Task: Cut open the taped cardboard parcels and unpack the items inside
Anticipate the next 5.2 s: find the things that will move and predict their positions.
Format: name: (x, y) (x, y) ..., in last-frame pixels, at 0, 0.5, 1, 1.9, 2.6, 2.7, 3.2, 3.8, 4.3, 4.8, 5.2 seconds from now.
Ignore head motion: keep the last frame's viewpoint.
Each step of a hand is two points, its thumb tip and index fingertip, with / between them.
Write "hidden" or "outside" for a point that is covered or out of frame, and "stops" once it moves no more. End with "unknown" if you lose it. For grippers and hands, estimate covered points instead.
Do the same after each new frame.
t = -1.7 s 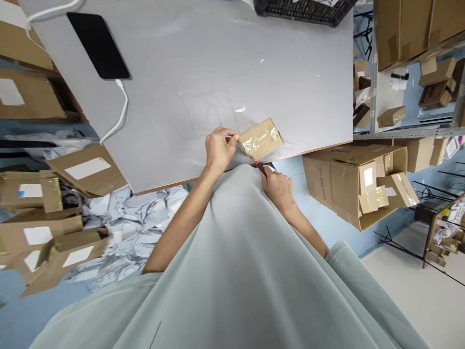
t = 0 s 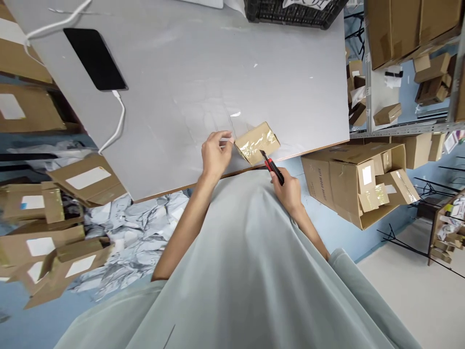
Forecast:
small cardboard box: (257, 143) (261, 139) (264, 137) (257, 144) (250, 151) (249, 151) (265, 128) (261, 127) (261, 134) (258, 128) (258, 127)
red and black utility knife: (273, 168) (284, 155) (298, 141) (297, 125) (301, 131) stops
left hand: (231, 141)/(233, 136) (266, 139)/(263, 139) (265, 116)/(260, 127) (255, 134)/(246, 136) (255, 151)/(237, 141) (254, 154)/(235, 142) (248, 134)/(238, 128) (247, 136)/(241, 135) (251, 147)/(244, 140) (247, 146)/(250, 129) (252, 146)/(246, 122)
right hand: (273, 173)/(272, 170) (281, 160)/(278, 159) (296, 145)/(291, 146) (298, 131)/(297, 130) (260, 134)/(260, 139) (259, 134)/(260, 140) (284, 123)/(287, 124) (277, 131)/(281, 131) (279, 146)/(276, 135) (276, 133)/(275, 117) (275, 124)/(276, 116)

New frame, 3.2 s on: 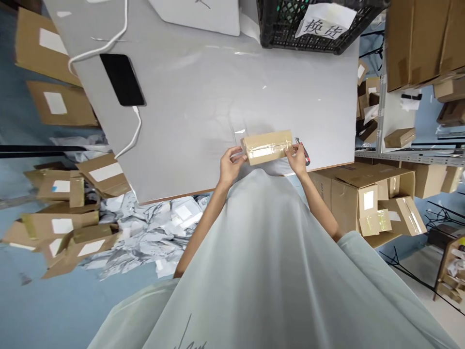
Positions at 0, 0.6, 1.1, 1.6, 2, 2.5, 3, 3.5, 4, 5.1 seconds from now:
small cardboard box: (267, 147) (263, 147) (262, 153) (260, 147) (260, 146) (262, 146) (261, 147) (261, 146) (270, 148) (270, 134)
red and black utility knife: (304, 153) (304, 153) (304, 153) (304, 153) (304, 153) (304, 153) (304, 153) (304, 153) (302, 148) (291, 166)
translucent white wrapping sleeve: hidden (264, 149) (266, 157) (265, 148) (263, 147) (264, 147) (265, 146) (265, 144) (272, 147) (274, 134)
left hand: (248, 156)/(241, 147) (247, 157)/(242, 155) (249, 168)/(244, 160) (246, 165)/(252, 148) (251, 165)/(248, 142) (247, 142)/(239, 125) (242, 140)/(240, 128) (240, 141)/(240, 128) (255, 155)/(246, 146) (268, 157)/(276, 155)
right hand: (285, 146)/(290, 145) (277, 154)/(282, 152) (277, 167)/(277, 156) (276, 155)/(278, 139) (276, 147)/(279, 138) (281, 139)/(281, 132) (283, 137)/(278, 130) (283, 133)/(280, 128) (301, 156)/(304, 151) (294, 173)/(292, 166)

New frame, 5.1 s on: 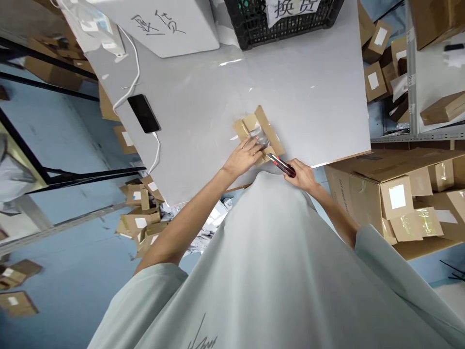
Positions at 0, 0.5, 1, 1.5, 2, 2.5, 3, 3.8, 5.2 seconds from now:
small cardboard box: (258, 135) (257, 136) (261, 129) (263, 123) (262, 127) (258, 127) (253, 136) (232, 145) (236, 149)
red and black utility knife: (282, 166) (287, 158) (293, 151) (291, 150) (289, 160) (305, 151) stops
translucent white wrapping sleeve: (259, 135) (250, 138) (259, 129) (260, 124) (257, 127) (252, 126) (253, 136) (242, 141) (258, 140)
left hand: (255, 159)/(266, 155) (262, 157)/(266, 157) (265, 152)/(273, 142) (266, 149)/(274, 134) (264, 150)/(271, 135) (256, 151)/(263, 142) (256, 156)/(262, 158) (243, 172)/(238, 154) (260, 154)/(259, 149)
right hand: (287, 172)/(284, 165) (293, 164)/(289, 158) (298, 158)/(294, 151) (296, 159)/(292, 154) (292, 168)/(288, 163) (306, 158)/(307, 154) (267, 138)/(273, 138) (267, 145)/(264, 133) (272, 136)/(276, 144)

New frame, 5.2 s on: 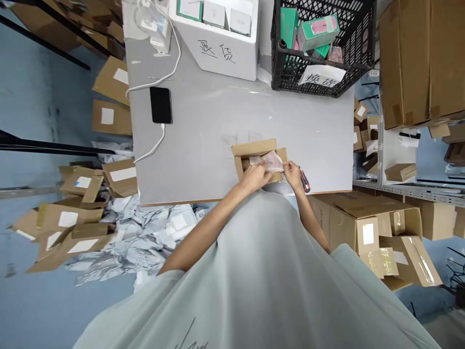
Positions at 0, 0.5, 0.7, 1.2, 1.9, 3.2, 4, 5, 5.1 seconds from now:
small cardboard box: (258, 161) (258, 161) (258, 161) (258, 161) (245, 168) (331, 163) (337, 163) stops
translucent white wrapping sleeve: (270, 162) (273, 166) (275, 166) (275, 167) (257, 167) (288, 165) (261, 169) (243, 176) (243, 175)
pink and yellow booklet: hidden hidden hidden hidden hidden (292, 160) (264, 165) (257, 172) (257, 171)
right hand: (283, 162)/(285, 169) (282, 164)/(283, 172) (283, 164)/(283, 172) (282, 167)/(282, 174) (267, 167)/(269, 170) (331, 179)/(325, 185) (269, 162)/(270, 165) (255, 180)/(253, 177) (249, 183)/(251, 176)

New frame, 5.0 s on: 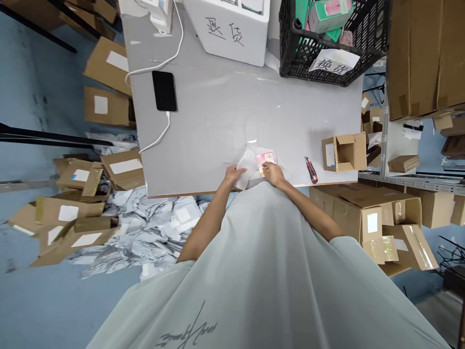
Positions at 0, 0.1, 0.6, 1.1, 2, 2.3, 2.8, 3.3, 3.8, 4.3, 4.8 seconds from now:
translucent white wrapping sleeve: (252, 166) (252, 165) (238, 161) (261, 157) (326, 167) (339, 161) (340, 156) (342, 151) stops
pink and yellow booklet: (266, 162) (266, 161) (266, 160) (283, 155) (283, 155) (283, 155) (283, 155) (283, 155) (276, 159) (265, 163) (258, 163)
left hand: (249, 170)/(244, 169) (250, 169)/(244, 169) (239, 162)/(236, 161) (264, 157)/(259, 146) (323, 170)/(326, 157) (331, 159)/(335, 156) (342, 157)/(338, 156) (278, 157)/(273, 155) (276, 167)/(269, 164) (259, 158)/(258, 159) (248, 161)/(249, 161)
right hand: (264, 169)/(261, 167) (257, 173)/(259, 166) (269, 163)/(270, 165) (264, 167)/(262, 156) (326, 160)/(322, 159) (345, 164)/(342, 156) (346, 161)/(341, 155) (330, 152)/(329, 144) (281, 165)/(280, 163) (278, 155)/(279, 151) (265, 164)/(266, 165)

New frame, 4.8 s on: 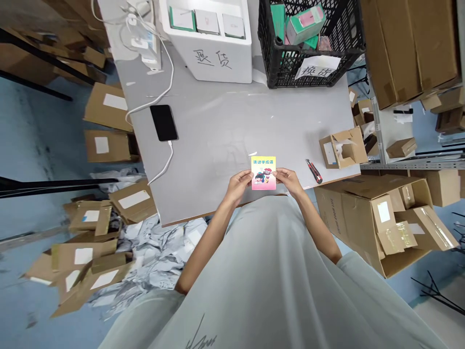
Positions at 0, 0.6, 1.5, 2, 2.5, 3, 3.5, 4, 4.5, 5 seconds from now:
pink and yellow booklet: (264, 173) (271, 168) (292, 175) (290, 173) (290, 172) (294, 174) (290, 173) (292, 167) (275, 173) (253, 173)
left hand: (255, 173)/(255, 172) (268, 171)/(261, 171) (285, 176)/(279, 174) (283, 182)/(275, 179) (283, 178)/(277, 177) (284, 177)/(281, 175) (285, 180)/(275, 177) (288, 178)/(277, 169) (267, 178)/(260, 174) (244, 182)/(244, 182)
right hand: (271, 172)/(271, 173) (278, 165)/(276, 168) (302, 174)/(296, 175) (300, 174)/(295, 174) (303, 174)/(296, 172) (305, 174)/(301, 172) (298, 176)/(296, 173) (296, 175)/(292, 173) (284, 172)/(282, 172) (263, 171)/(265, 166)

